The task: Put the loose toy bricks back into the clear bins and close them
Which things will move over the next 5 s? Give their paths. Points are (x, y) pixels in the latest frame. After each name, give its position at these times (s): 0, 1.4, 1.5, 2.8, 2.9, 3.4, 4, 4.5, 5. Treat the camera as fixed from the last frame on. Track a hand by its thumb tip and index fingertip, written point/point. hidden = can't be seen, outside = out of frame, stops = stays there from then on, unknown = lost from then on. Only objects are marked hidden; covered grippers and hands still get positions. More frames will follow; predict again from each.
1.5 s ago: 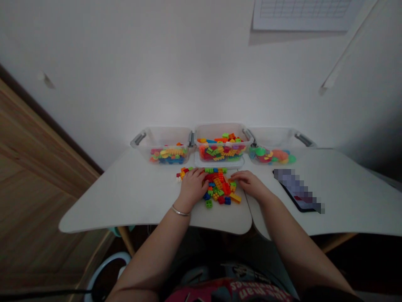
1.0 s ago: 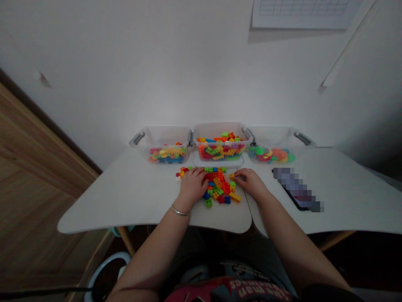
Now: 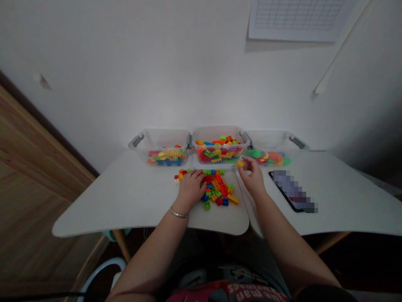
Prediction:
long yellow brick: (233, 199) (233, 199) (233, 199) (234, 190) (234, 190) (237, 181) (240, 181) (251, 140) (235, 132)
right hand: (239, 167)/(241, 159) (227, 142)/(223, 136) (228, 150)/(224, 145) (230, 190)/(227, 175) (231, 191)/(231, 173) (238, 179)/(238, 181) (236, 183)/(236, 180) (248, 145)/(252, 143) (236, 136)/(237, 135)

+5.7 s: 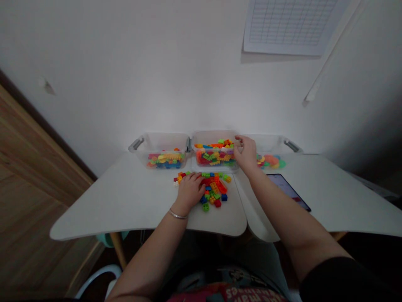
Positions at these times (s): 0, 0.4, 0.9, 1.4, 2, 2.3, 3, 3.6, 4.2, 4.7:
small yellow brick: (229, 179) (229, 179) (231, 179) (235, 178) (240, 140) (227, 135) hidden hidden hidden hidden
small lime green brick: (225, 178) (225, 178) (225, 178) (225, 178) (225, 178) (225, 178) (225, 178) (225, 178) (229, 177) (231, 171)
right hand: (236, 146)/(235, 138) (231, 176)/(230, 168) (228, 181)/(227, 176) (232, 178)/(229, 176) (236, 143)/(238, 141) (225, 135)/(225, 134) (227, 133)/(226, 131) (230, 179)/(227, 172) (230, 182)/(228, 176) (230, 176)/(232, 171)

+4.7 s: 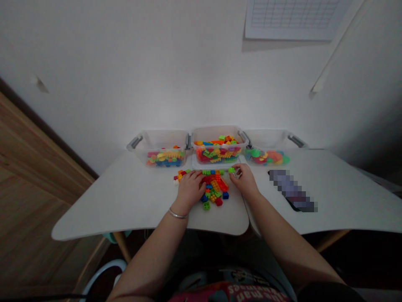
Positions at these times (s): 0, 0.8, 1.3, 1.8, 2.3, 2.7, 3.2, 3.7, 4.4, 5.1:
small lime green brick: (231, 170) (224, 122) (220, 133) hidden hidden hidden hidden hidden hidden hidden
small green brick: (222, 172) (222, 172) (222, 172) (222, 172) (222, 172) (222, 172) (231, 173) (233, 172) (237, 145) (218, 134)
left hand: (204, 182)/(206, 176) (204, 182)/(205, 176) (204, 182)/(206, 176) (204, 182)/(206, 176) (204, 181)/(206, 176) (204, 181)/(206, 176) (205, 179)/(207, 177) (214, 180)/(215, 176) stops
right hand: (231, 174)/(233, 169) (223, 126)/(226, 122) (220, 133)/(221, 129) (221, 132)/(220, 130) (222, 152)/(216, 150) (227, 177)/(220, 172) (230, 176)/(228, 172) (232, 175)/(230, 172) (234, 147)/(235, 147) (218, 134)/(217, 133)

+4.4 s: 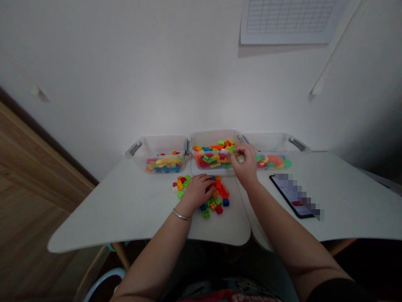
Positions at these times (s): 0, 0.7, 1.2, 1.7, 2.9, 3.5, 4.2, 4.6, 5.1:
small green brick: (236, 152) (217, 140) hidden hidden hidden hidden hidden hidden hidden
small orange brick: (218, 179) (218, 179) (218, 179) (218, 179) (234, 149) hidden hidden hidden hidden
bright orange brick: (219, 185) (219, 185) (219, 185) (219, 185) (219, 185) (219, 185) (219, 185) (219, 185) (227, 182)
right hand: (233, 154)/(234, 154) (217, 140)/(216, 138) (224, 145)/(220, 144) (222, 184)/(214, 181) (227, 149)/(229, 140) unknown

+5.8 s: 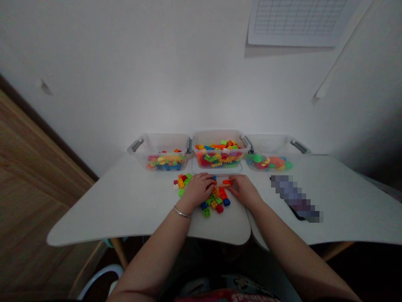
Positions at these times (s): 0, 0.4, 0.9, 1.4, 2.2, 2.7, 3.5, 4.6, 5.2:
bright orange brick: (227, 182) (226, 182) (233, 170) (227, 129) (217, 144) stops
thin orange-brown piece: (224, 186) (224, 186) (224, 186) (224, 186) (224, 186) (224, 186) (224, 184) (225, 137) hidden
right hand: (228, 186)/(229, 181) (234, 186)/(229, 182) (236, 175)/(237, 174) (228, 132)/(230, 133) (223, 140)/(219, 136) (229, 186)/(225, 183) (230, 186)/(229, 185) (226, 138)/(229, 138) (235, 139)/(234, 138)

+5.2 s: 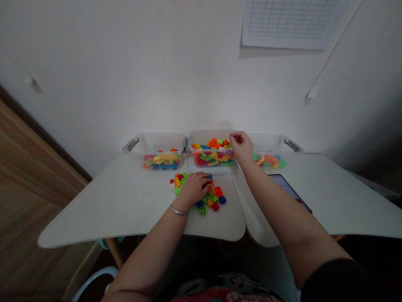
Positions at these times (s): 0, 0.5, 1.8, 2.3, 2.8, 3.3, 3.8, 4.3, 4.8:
red-orange brick: (219, 192) (219, 191) (227, 174) (226, 130) (218, 139) hidden hidden hidden hidden
small blue brick: (222, 200) (222, 200) (222, 200) (222, 200) (222, 200) (222, 200) (223, 198) (227, 191) (233, 153)
right hand: (230, 137)/(229, 137) (223, 189)/(218, 189) (228, 177)/(227, 173) (225, 133)/(227, 130) (221, 138)/(222, 132) (219, 161)/(215, 156) (221, 201)/(219, 194) (227, 194)/(224, 188) (230, 156)/(231, 151)

